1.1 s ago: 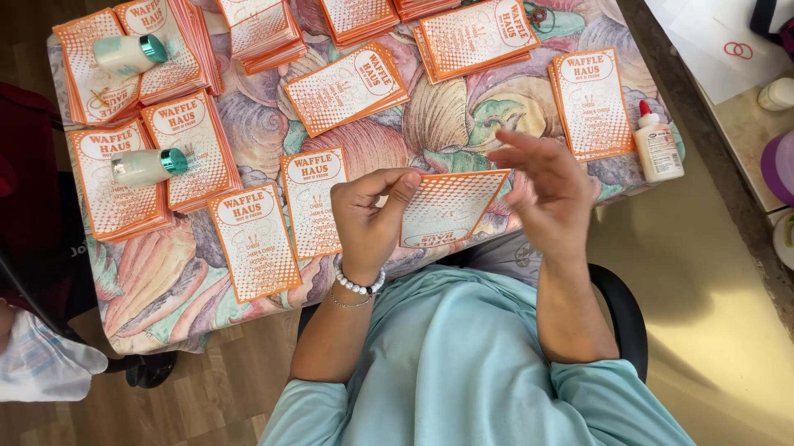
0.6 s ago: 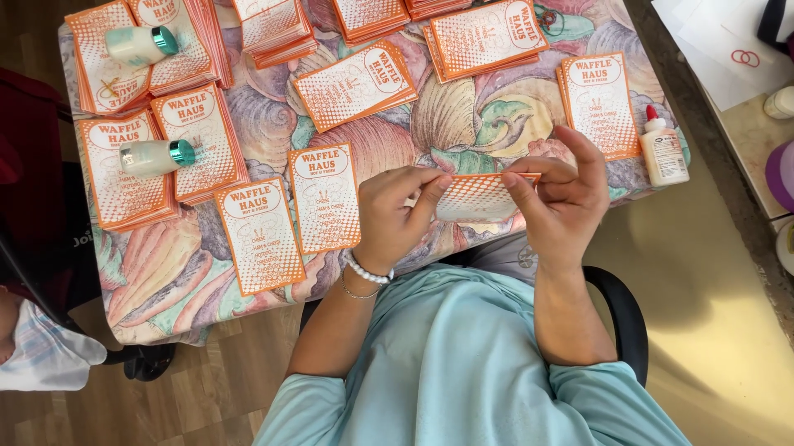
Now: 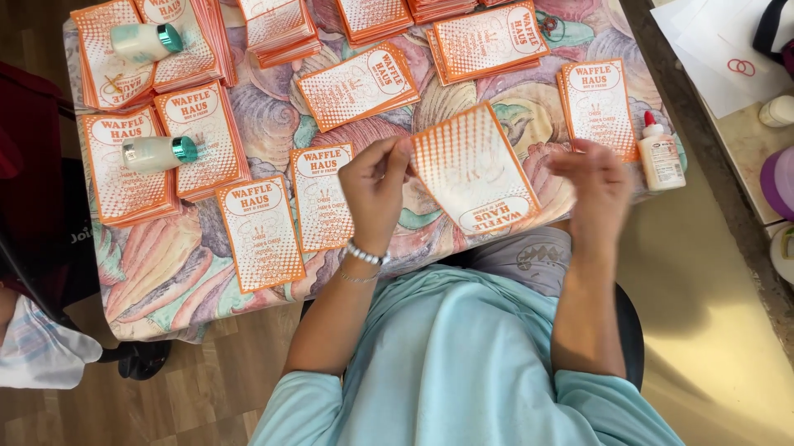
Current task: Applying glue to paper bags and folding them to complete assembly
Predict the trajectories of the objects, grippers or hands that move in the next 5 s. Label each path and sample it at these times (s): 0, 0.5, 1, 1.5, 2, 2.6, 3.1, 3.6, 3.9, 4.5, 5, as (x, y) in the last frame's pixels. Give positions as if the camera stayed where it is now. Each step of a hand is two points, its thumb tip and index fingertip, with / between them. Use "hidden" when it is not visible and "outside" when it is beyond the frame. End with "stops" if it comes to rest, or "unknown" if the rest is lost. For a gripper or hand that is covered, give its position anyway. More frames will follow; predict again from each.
orange and white Waffle Haus paper bag: (474, 171) (491, 165) (507, 200) (508, 212) (501, 211) (477, 211) (474, 205) (474, 214) (460, 209) (440, 191) (456, 196)
left hand: (406, 142)/(415, 142) (404, 150)/(409, 130) (455, 177)/(449, 164) (448, 187)/(453, 180) (449, 184)/(448, 187) (439, 181)/(443, 181) (417, 177)/(418, 174) (406, 187)/(406, 191) (443, 197)/(442, 195) (373, 176)/(365, 180) (397, 180)/(393, 183)
right hand: (593, 151)/(576, 142) (533, 171)/(573, 125) (557, 200)/(603, 151) (571, 183)/(605, 159) (572, 178)/(591, 153) (523, 172)/(525, 180) (538, 186)/(584, 133) (545, 183)/(594, 140) (474, 197)/(486, 170) (644, 153)/(637, 165) (498, 166)/(517, 133)

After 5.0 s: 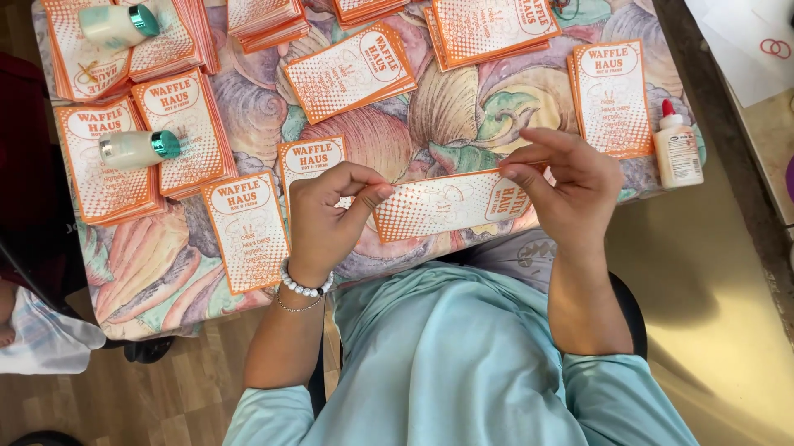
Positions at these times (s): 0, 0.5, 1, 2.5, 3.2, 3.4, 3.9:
orange and white Waffle Haus paper bag: (452, 202) (440, 194) (456, 207) (469, 206) (463, 209) (446, 199) (449, 214)
left hand: (388, 184)/(384, 187) (368, 175)/(360, 179) (400, 188)/(392, 188) (411, 184)/(408, 189) (408, 190)/(406, 189) (384, 183)/(376, 185) (408, 203)/(408, 200)
right hand: (499, 168)/(520, 133) (609, 127)/(636, 102) (465, 212)/(487, 150) (551, 160)/(552, 168) (547, 165)/(545, 168) (631, 147)/(634, 146) (482, 183)/(488, 188)

